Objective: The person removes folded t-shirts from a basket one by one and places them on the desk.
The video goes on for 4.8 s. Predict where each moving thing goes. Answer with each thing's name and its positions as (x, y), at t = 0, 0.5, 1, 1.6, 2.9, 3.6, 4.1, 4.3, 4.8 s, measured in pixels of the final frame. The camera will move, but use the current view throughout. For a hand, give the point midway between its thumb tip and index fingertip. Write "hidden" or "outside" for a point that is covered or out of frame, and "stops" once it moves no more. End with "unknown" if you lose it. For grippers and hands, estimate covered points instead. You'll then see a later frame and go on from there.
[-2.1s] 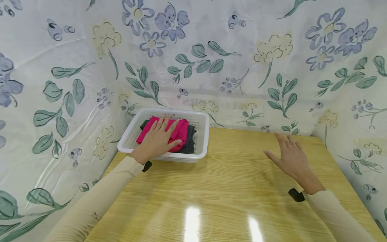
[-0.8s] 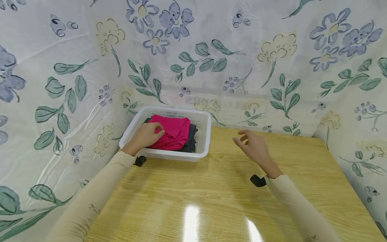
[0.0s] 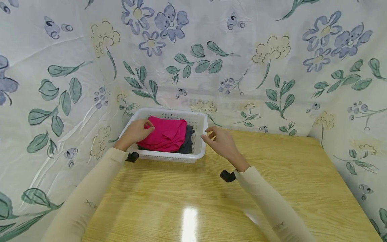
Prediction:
folded pink t-shirt: (164, 134) (164, 134) (164, 134) (160, 134) (160, 134) (163, 130) (173, 128) (178, 128) (192, 126)
left hand: (145, 128) (139, 126) (138, 126) (140, 126) (142, 130) (144, 126) (153, 125) (158, 125) (171, 124)
right hand: (194, 134) (178, 134) (171, 132) (167, 132) (163, 133) (167, 129) (176, 128) (181, 127) (194, 126)

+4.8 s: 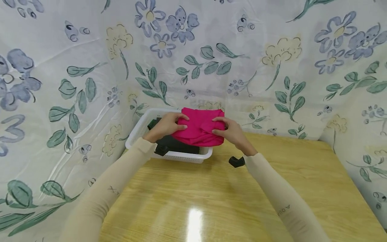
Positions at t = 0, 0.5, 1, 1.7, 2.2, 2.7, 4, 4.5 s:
folded pink t-shirt: (200, 126) (214, 128) (225, 130) (236, 135) (240, 139) (240, 141) (239, 145) (237, 146)
left hand: (179, 124) (193, 125) (203, 126) (215, 131) (219, 135) (220, 138) (217, 140) (224, 140)
right hand: (202, 126) (216, 128) (226, 130) (237, 135) (239, 138) (238, 140) (237, 142) (240, 137)

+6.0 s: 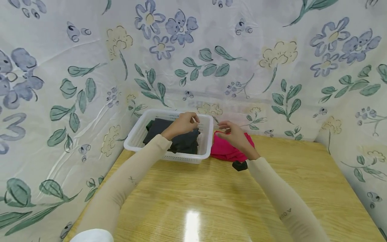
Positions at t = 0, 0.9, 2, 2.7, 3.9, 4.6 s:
folded dark gray t-shirt: (173, 137) (173, 137) (173, 137) (171, 135) (171, 134) (180, 129)
left hand: (189, 124) (165, 122) (151, 128) (151, 131) (151, 130) (156, 124)
right hand: (207, 129) (184, 132) (175, 134) (175, 136) (173, 132) (183, 127)

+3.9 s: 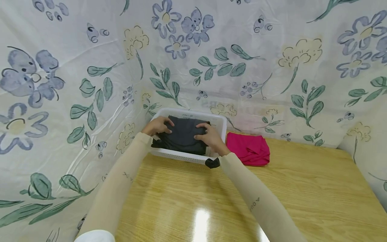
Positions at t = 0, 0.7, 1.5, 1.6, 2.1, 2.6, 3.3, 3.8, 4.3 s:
folded dark gray t-shirt: (184, 134) (193, 129) (206, 126) (208, 126) (218, 126) (230, 127) (247, 131) (258, 134) (270, 138)
left hand: (164, 128) (169, 124) (180, 121) (181, 121) (191, 121) (202, 121) (218, 125) (228, 128) (240, 131)
right hand: (186, 131) (196, 127) (210, 125) (211, 125) (223, 125) (235, 126) (252, 131) (263, 134) (275, 138)

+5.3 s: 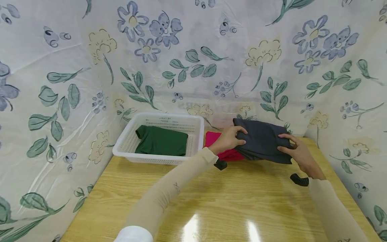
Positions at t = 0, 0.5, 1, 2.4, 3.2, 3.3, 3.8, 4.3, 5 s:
folded dark gray t-shirt: (261, 141) (270, 146) (274, 149) (271, 151) stops
left hand: (236, 137) (245, 143) (247, 146) (246, 150) (242, 151) (241, 149) (245, 145) (236, 139) (211, 136)
right hand: (266, 140) (273, 145) (275, 148) (274, 148) (276, 146) (274, 145) (262, 138) (249, 135) (229, 133)

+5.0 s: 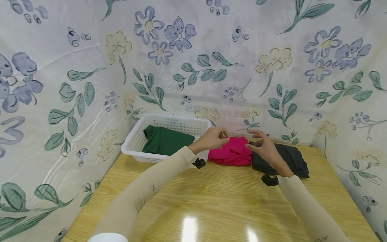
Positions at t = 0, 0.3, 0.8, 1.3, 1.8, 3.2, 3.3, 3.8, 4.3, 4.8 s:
left hand: (219, 139) (210, 135) (196, 131) (180, 128) (168, 126) (149, 131) (150, 132) (151, 136) (151, 136) (151, 139)
right hand: (237, 137) (229, 137) (215, 136) (201, 136) (188, 136) (172, 141) stops

